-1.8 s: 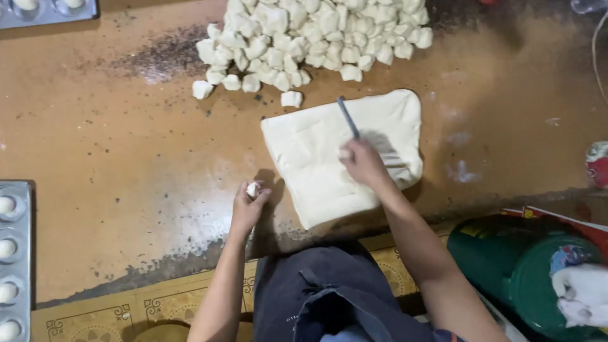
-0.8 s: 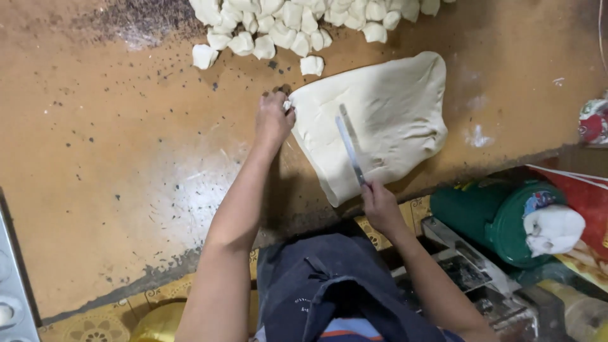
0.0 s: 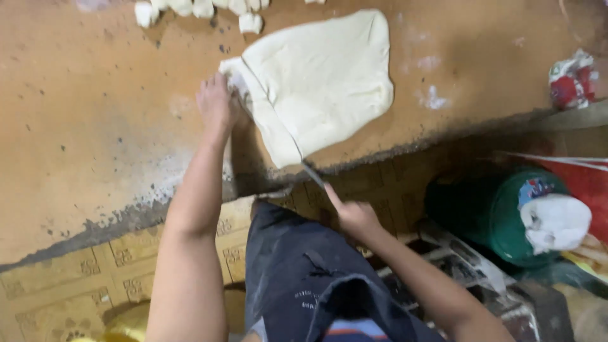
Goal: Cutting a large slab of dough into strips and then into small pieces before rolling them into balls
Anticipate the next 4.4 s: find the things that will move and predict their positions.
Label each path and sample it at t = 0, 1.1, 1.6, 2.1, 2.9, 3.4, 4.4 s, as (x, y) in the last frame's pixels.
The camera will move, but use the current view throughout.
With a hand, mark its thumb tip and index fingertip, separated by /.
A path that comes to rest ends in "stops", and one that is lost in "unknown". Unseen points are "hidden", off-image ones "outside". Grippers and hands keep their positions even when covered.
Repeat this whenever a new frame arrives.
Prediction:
knife: (313, 173) (326, 193) (264, 20) (355, 195) (353, 123) (354, 42) (440, 102)
small dough piece: hidden (250, 109) (261, 106) (272, 135) (322, 97) (289, 168) hidden
left hand: (232, 91)/(226, 83) (260, 116)/(252, 99) (270, 110)/(266, 98) (285, 141)/(281, 126) (328, 101)/(327, 88) (303, 166)/(297, 153) (385, 103)/(392, 90)
right hand: (345, 218)/(326, 186) (357, 232)/(344, 204) (297, 76)/(284, 44) (387, 239)/(366, 206) (371, 169)/(357, 139) (358, 95)/(351, 62) (427, 153)/(427, 127)

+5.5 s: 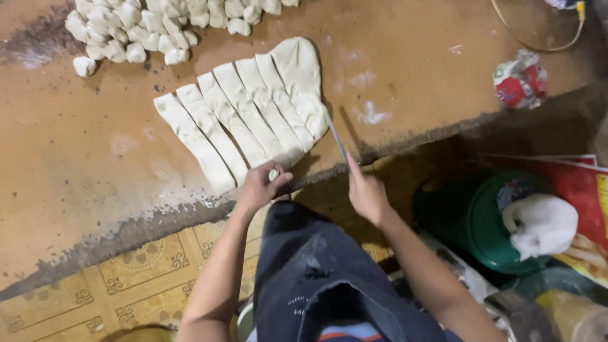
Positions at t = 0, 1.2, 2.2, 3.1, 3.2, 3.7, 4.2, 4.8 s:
knife: (337, 139) hidden outside stops
thick dough strip: hidden (315, 82) (306, 69) (158, 134) (132, 172) (116, 205) (106, 193) (134, 191)
left hand: (289, 177)/(282, 176) (290, 61)/(289, 49) (331, 95)/(316, 87) (136, 181)/(113, 151) (127, 204)/(79, 162) (146, 217)/(77, 195) (100, 182)/(93, 174) (125, 194)/(122, 206)
right hand: (352, 179)/(348, 151) (401, 184)/(397, 167) (275, 29)/(277, 10) (83, 122)/(109, 106) (90, 167)/(104, 152) (44, 240)/(54, 227) (29, 188)/(17, 186) (119, 163)/(138, 155)

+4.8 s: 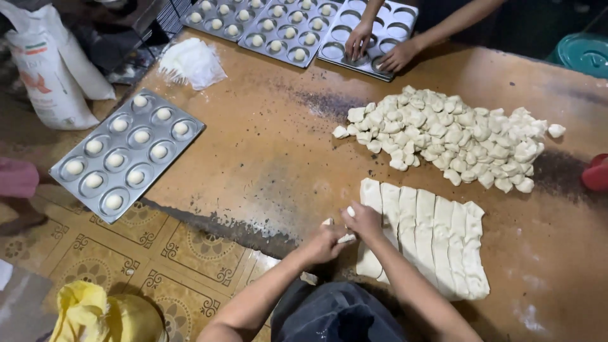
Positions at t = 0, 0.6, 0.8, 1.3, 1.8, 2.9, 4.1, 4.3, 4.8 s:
thick dough strip: (340, 236) (334, 222) (342, 217) (325, 220) (343, 217) (343, 225) (334, 226) (339, 211) (333, 239)
left hand: (355, 240)/(345, 245) (341, 223)/(349, 207) (350, 228)/(340, 231) (334, 214)/(339, 203) (343, 223)/(345, 224) (343, 237)/(337, 239) (343, 223)/(339, 195) (340, 218)/(340, 215) (346, 239)/(355, 240)
right hand: (341, 210)/(353, 214) (333, 214)/(331, 208) (338, 206)/(344, 208) (325, 207)/(326, 202) (337, 212)/(345, 210) (342, 211)/(354, 218) (344, 215)/(352, 198) (339, 211)/(340, 206) (351, 210)/(360, 208)

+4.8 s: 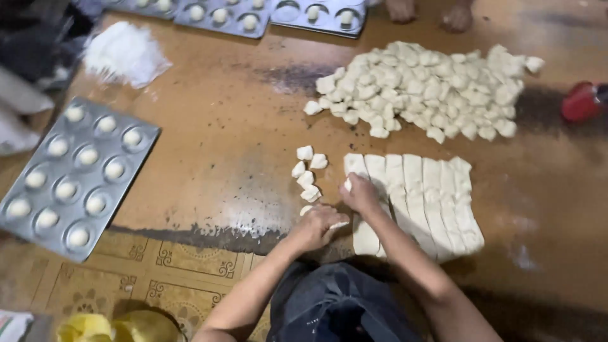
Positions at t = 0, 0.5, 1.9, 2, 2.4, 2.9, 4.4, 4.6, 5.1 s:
thick dough strip: (328, 221) (320, 188) (325, 205) (301, 173) hidden hidden hidden hidden hidden
dough strip: (361, 214) (361, 214) (361, 214) (361, 214) (361, 214) (354, 199) (289, 206) (302, 209) (286, 208)
left hand: (342, 223)/(351, 222) (325, 197)/(327, 180) (329, 206)/(335, 207) (311, 184)/(310, 180) (325, 153)/(323, 134) (376, 218)/(359, 199) (330, 196)/(333, 179) (345, 206)/(350, 197) (324, 196)/(325, 165)
right hand: (340, 187)/(349, 182) (317, 194)/(313, 181) (322, 172)/(333, 162) (314, 186)/(328, 152) (321, 170)/(327, 135) (343, 137)/(346, 137) (329, 191)/(329, 179) (341, 199)/(346, 192) (323, 190)/(324, 183)

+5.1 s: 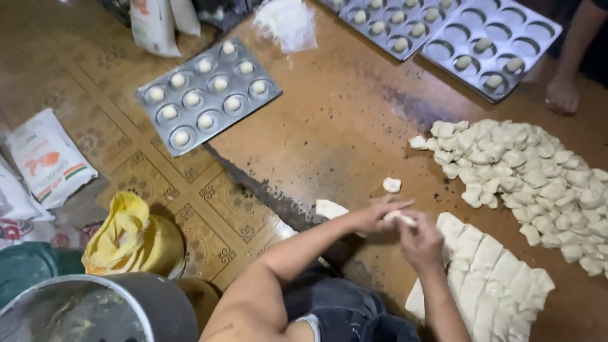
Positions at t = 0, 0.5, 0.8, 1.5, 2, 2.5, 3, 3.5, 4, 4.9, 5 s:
dough strip: (347, 217) (337, 209) (348, 220) (345, 215) (342, 202) (328, 219) (335, 210) (368, 206) (373, 196) hidden hidden
dough strip: (435, 256) (435, 256) (435, 256) (435, 256) (435, 256) (435, 256) (435, 256) (435, 256) (435, 256) (365, 203) (351, 214)
left hand: (397, 227)/(413, 201) (364, 228)/(402, 192) (392, 233)/(400, 228) (387, 230)/(400, 220) (374, 205)/(380, 184) (373, 195)/(377, 188) (371, 220)/(375, 216) (374, 221)/(383, 199) (361, 225)/(372, 187) (385, 202)/(382, 168) (359, 179)/(353, 162)
right hand: (399, 221)/(404, 216) (382, 220)/(391, 203) (391, 221)/(397, 216) (393, 212)/(401, 213) (373, 196)/(378, 185) (360, 223)/(369, 215) (373, 214)/(387, 193) (366, 206)/(370, 197) (369, 213)/(384, 195) (352, 222)/(362, 215) (346, 249)/(356, 220)

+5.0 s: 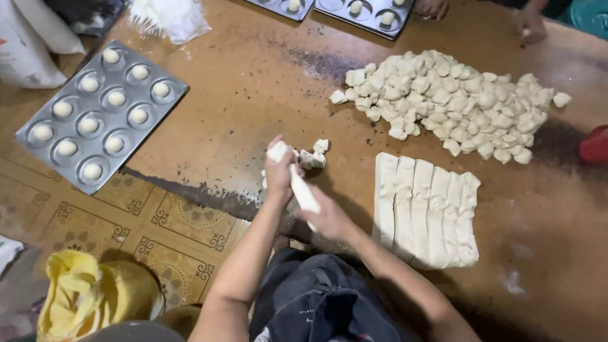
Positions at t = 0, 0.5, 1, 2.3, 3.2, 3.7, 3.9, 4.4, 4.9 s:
dough strip: (298, 185) (324, 170) (334, 201) (341, 215) (348, 114) hidden hidden hidden hidden
dough strip: (385, 204) (385, 204) (385, 204) (385, 204) (385, 204) (388, 198) (380, 187) (304, 208) (295, 204)
left hand: (290, 149)/(280, 135) (335, 184)/(343, 162) (353, 204)/(346, 206) (350, 218)/(353, 213) (351, 103)/(354, 103) (395, 237)/(393, 223) (335, 201)/(346, 194) (350, 197)/(344, 193) (345, 175)/(336, 147)
right hand: (297, 219)/(298, 189) (319, 168)/(326, 151) (347, 174)/(363, 161) (341, 174)/(352, 166) (380, 112)/(402, 90) (378, 169)/(384, 161) (399, 169)/(408, 162) (328, 165)/(338, 176) (326, 169)/(323, 161)

